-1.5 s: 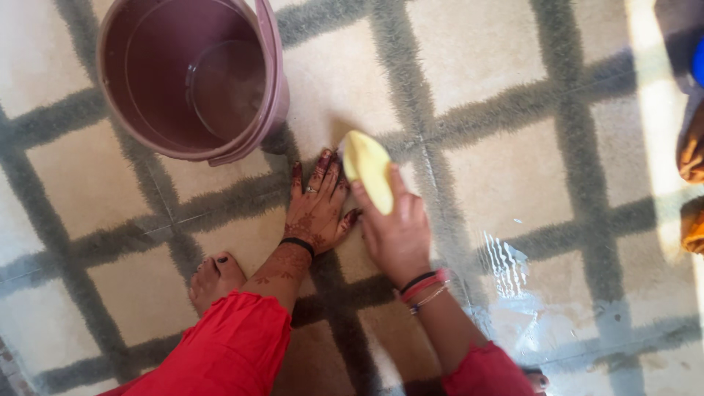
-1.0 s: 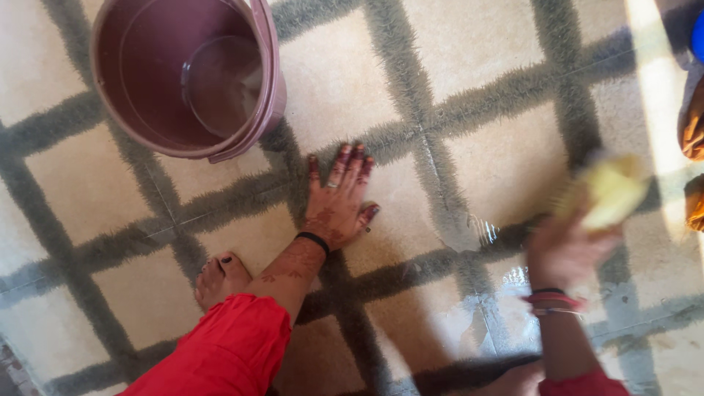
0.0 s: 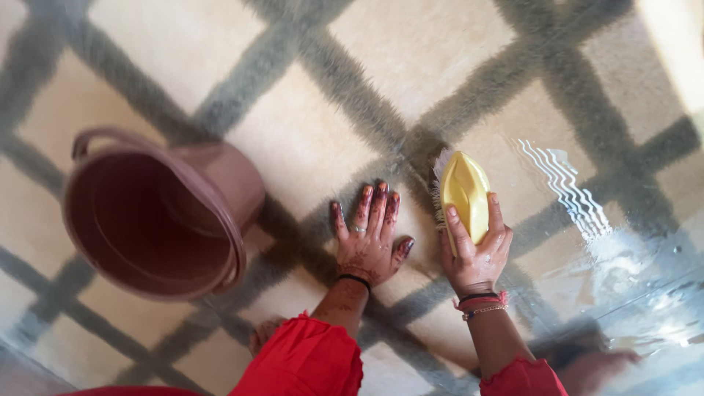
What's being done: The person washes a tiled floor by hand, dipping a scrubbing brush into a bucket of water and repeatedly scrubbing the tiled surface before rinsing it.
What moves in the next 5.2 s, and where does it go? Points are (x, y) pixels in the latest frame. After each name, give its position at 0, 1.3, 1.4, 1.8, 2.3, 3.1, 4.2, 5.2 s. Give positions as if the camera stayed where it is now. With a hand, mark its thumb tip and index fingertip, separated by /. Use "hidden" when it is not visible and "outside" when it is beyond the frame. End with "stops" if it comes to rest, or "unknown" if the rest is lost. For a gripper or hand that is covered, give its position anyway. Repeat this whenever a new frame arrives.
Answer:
mauve plastic bucket: (163, 216) (163, 216) (163, 216) (248, 168) (594, 314) outside (484, 217) (461, 232)
yellow scrubbing brush: (463, 198) (581, 270) (591, 272) (665, 328) (667, 336) (667, 336) (618, 294) (638, 227)
left hand: (408, 239)/(393, 194) (378, 185)/(325, 145) (363, 179)/(299, 151) (300, 156)/(274, 137) (489, 276)/(516, 269) (561, 364)/(574, 343) (439, 209)/(426, 209) (479, 250)/(495, 210)
right hand: (446, 227)/(449, 207) (543, 282)/(572, 264) (546, 281)/(575, 263) (613, 314)/(662, 313) (620, 276)/(616, 263) (589, 253)/(581, 252) (578, 293)/(647, 297) (577, 234)/(627, 222)

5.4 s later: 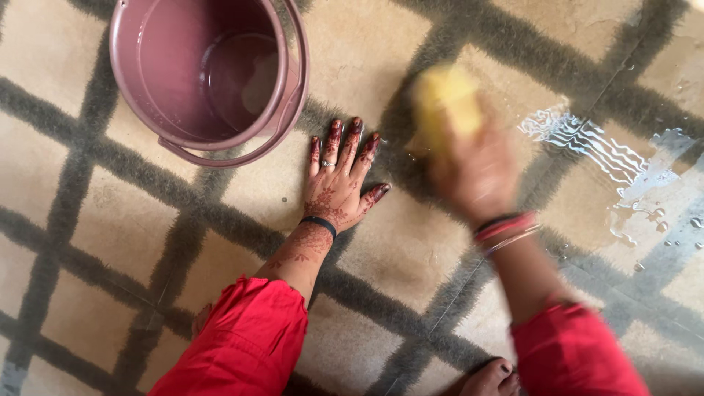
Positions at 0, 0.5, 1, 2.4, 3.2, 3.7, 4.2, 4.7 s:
yellow scrubbing brush: (448, 110) (432, 89) (411, 116) (428, 83) (514, 58) (403, 143) (434, 152) (486, 117)
left hand: (384, 185)/(375, 131) (381, 183)/(369, 130) (385, 199)/(373, 142) (390, 199)/(379, 138) (395, 208)/(383, 152) (391, 206)/(379, 151) (390, 206)/(378, 153) (383, 193)/(378, 144)
right hand: (457, 147)/(464, 103) (440, 130)/(446, 87) (412, 154)/(421, 107) (427, 126)/(440, 74) (489, 89)/(526, 43) (412, 172)/(417, 136) (440, 185)/(441, 154) (471, 159)/(491, 123)

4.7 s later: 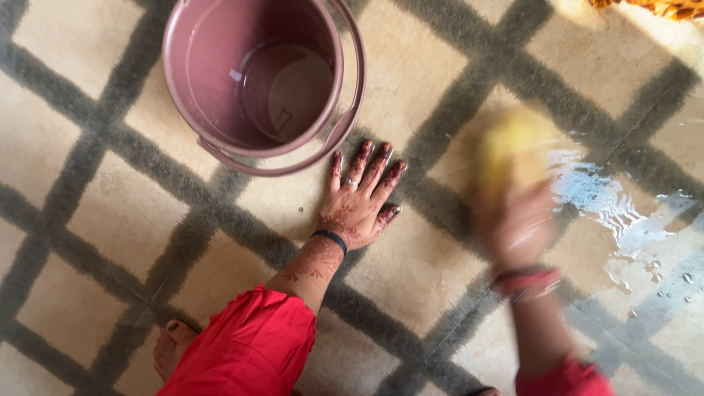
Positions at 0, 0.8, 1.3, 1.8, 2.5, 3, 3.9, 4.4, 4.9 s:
yellow scrubbing brush: (514, 156) (495, 204) (442, 239) (427, 225) (389, 188) (423, 183) (518, 136) (371, 173) (393, 214)
left hand: (397, 210)/(402, 161) (402, 215)/(409, 166) (394, 209)/(406, 160) (392, 214)/(404, 167) (347, 228)/(333, 183) (341, 228)/(333, 186) (338, 220)/(331, 180) (333, 223)/(327, 185) (330, 226)/(324, 186)
right hand: (489, 193)/(518, 163) (490, 232)/(513, 192) (449, 258)/(465, 221) (433, 259)/(423, 233) (400, 219)/(399, 183) (413, 199)/(451, 170) (487, 168)/(521, 141) (374, 208)/(375, 169) (387, 245)/(388, 214)

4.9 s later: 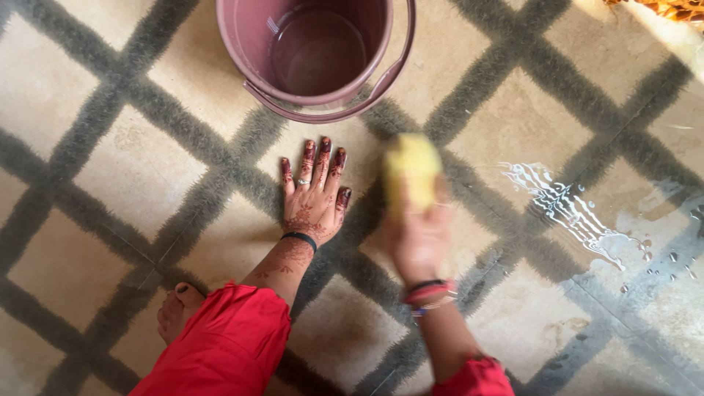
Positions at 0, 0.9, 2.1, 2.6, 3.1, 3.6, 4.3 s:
yellow scrubbing brush: (412, 179) (523, 150) (416, 146) (416, 180) (596, 160) (549, 140) (525, 117)
right hand: (403, 211)/(410, 180) (500, 181)/(526, 164) (439, 174)/(441, 142) (414, 212)/(431, 184) (533, 183)/(578, 162) (526, 170)/(558, 136) (478, 147)/(510, 121)

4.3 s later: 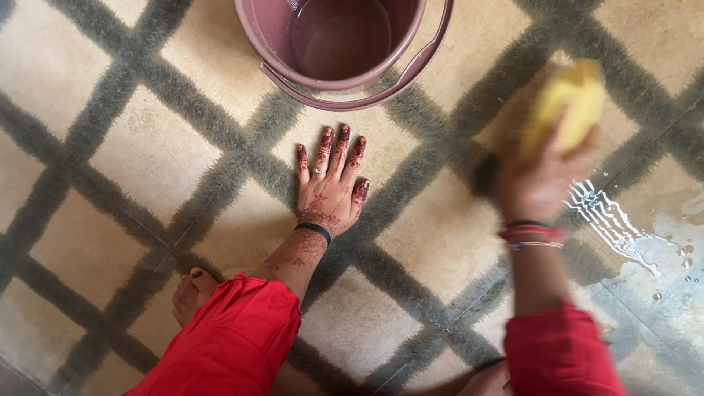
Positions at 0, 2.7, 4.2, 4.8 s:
yellow scrubbing brush: (564, 111) (629, 225) (566, 193) (431, 151)
left hand: (363, 182)/(361, 137) (389, 184)/(385, 132) (379, 200)/(381, 153) (377, 212)/(386, 170)
right hand: (509, 142)/(548, 116) (632, 232)/(693, 216) (524, 219)/(551, 190) (423, 191)/(417, 156)

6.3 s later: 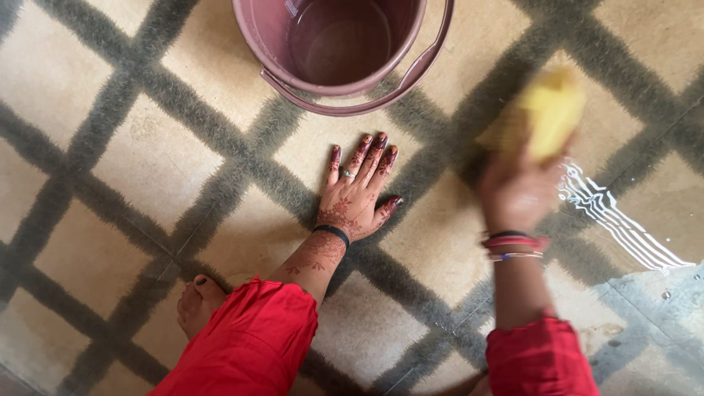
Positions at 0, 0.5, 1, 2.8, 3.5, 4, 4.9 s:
yellow scrubbing brush: (546, 116) (595, 108) (581, 86) (685, 225) (668, 104) (655, 133) (631, 186)
left hand: (399, 199)/(393, 144) (396, 198)/(394, 146) (394, 200)/(393, 149) (394, 199)/(393, 148) (419, 215)/(390, 158) (411, 209)/(385, 153) (392, 225)/(394, 173)
right hand: (504, 156)/(522, 115) (543, 141)/(565, 106) (550, 132)/(567, 97) (668, 242)/(696, 243) (598, 125)/(638, 89) unknown

